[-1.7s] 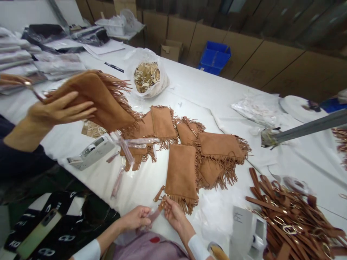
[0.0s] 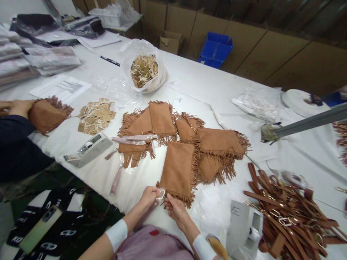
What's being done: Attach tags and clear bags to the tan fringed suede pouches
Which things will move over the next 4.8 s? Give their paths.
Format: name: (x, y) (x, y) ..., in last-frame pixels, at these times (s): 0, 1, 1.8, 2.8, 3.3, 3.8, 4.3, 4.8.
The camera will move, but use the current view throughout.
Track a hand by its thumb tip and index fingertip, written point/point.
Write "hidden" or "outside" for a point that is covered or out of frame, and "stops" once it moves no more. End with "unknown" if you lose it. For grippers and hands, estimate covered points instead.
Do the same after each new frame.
long clear plastic sleeve: (158, 199) (153, 205) (156, 201) (148, 211) (162, 202) (154, 202) stops
left hand: (165, 191)/(161, 197) (159, 200)/(158, 209) (156, 197)/(156, 206) (135, 219)/(138, 210) (161, 199)/(159, 207) (157, 203)/(151, 210) (157, 203)/(153, 210) (156, 204)/(153, 207)
right hand: (168, 193)/(166, 199) (160, 196)/(161, 200) (157, 199)/(158, 198) (160, 190)/(163, 194) (159, 194)/(162, 201) outside outside outside

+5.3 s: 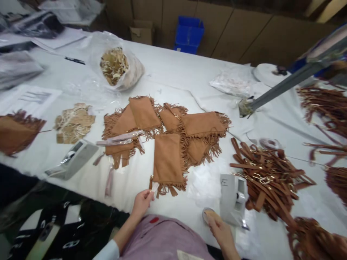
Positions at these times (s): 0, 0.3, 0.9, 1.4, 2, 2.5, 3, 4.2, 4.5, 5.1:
long clear plastic sleeve: (149, 194) (155, 191) (155, 193) (155, 193) (155, 191) (154, 206) (157, 209) (153, 206) stops
small clear plastic bag: hidden hidden hidden hidden hidden hidden hidden hidden (206, 190) (205, 179)
left hand: (153, 190)/(154, 198) (154, 191)/(156, 197) (154, 193)/(157, 197) (154, 188)/(155, 196) (153, 190)/(154, 197) (159, 192)/(156, 197) (158, 186)/(157, 185) (168, 188)/(170, 192) (168, 186)/(170, 190) (169, 179)/(169, 183)
right hand: (207, 215)/(207, 224) (160, 192)/(160, 199) (154, 191)/(158, 198) (155, 189)/(159, 196) (153, 190)/(154, 190) (152, 184)/(154, 189) (161, 177)/(159, 183) (179, 188)/(176, 183) (207, 201)/(205, 199) (202, 181)/(202, 187)

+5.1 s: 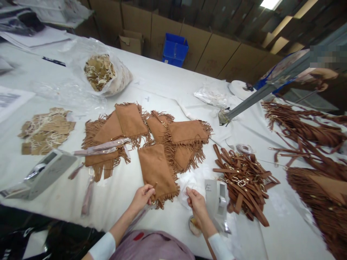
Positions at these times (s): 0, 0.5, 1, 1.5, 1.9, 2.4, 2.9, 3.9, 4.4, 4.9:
small clear plastic bag: (189, 186) (167, 179) (161, 181) (158, 190) (155, 195) (140, 210) (140, 206) (139, 200) (143, 198) (141, 203)
left hand: (155, 188)/(154, 192) (155, 190)/(155, 194) (154, 190)/(154, 193) (150, 193)/(152, 188) (150, 196)/(152, 188) (142, 200)/(139, 210) unknown
right hand: (187, 188)/(187, 193) (167, 177)/(168, 180) (161, 179)/(161, 181) (155, 190)/(155, 193) (152, 195)/(150, 197) (147, 206)/(143, 202) (151, 200)/(147, 196) (146, 196)/(146, 198) (148, 198)/(146, 196) (141, 198)/(143, 203)

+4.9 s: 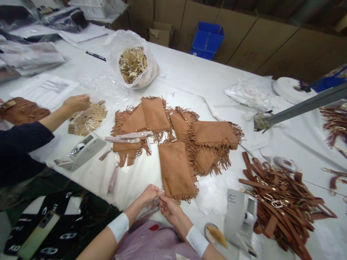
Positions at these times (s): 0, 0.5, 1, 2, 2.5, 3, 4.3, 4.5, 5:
long clear plastic sleeve: (149, 213) (149, 213) (149, 213) (149, 213) (149, 213) hidden (163, 212) stops
right hand: (159, 193)/(161, 198) (159, 193)/(160, 200) (158, 195)/(159, 199) (158, 190)/(160, 195) (158, 191)/(161, 199) (159, 190)/(161, 196) outside outside outside

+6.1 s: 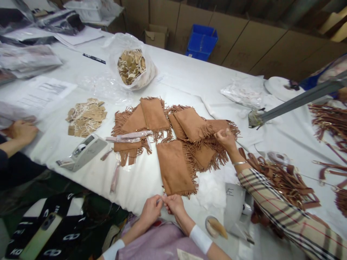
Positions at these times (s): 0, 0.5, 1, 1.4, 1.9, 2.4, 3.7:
tan fringed suede pouch: (176, 168) (176, 168) (175, 168) (176, 168) (175, 169) (175, 170) (125, 121)
long clear plastic sleeve: hidden hidden hidden hidden hidden (159, 206) (130, 162)
left hand: (163, 198)/(163, 205) (163, 197)/(164, 202) (163, 196)/(164, 200) (162, 194)/(161, 201) (165, 193)/(163, 200) (163, 200)/(162, 197) (117, 128)/(111, 127)

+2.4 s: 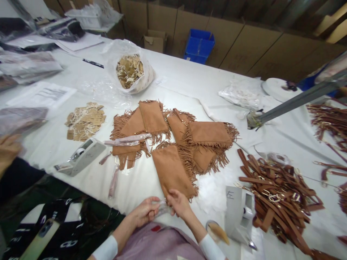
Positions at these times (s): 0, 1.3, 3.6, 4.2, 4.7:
tan fringed suede pouch: (173, 173) (123, 124) stops
tan fringed suede pouch: (178, 126) (180, 128) (183, 164) (176, 170) (176, 174)
long clear plastic sleeve: (158, 210) (129, 165) stops
small clear plastic bag: (162, 204) hidden (115, 148) stops
left hand: (161, 204)/(161, 201) (115, 132)/(109, 131) (166, 159)/(167, 153) (175, 222)/(192, 212) (192, 213)/(192, 210)
right hand: (170, 193)/(170, 188) (185, 197)/(184, 194) (171, 203)/(173, 196) (183, 230)/(184, 238) (217, 247)/(214, 239)

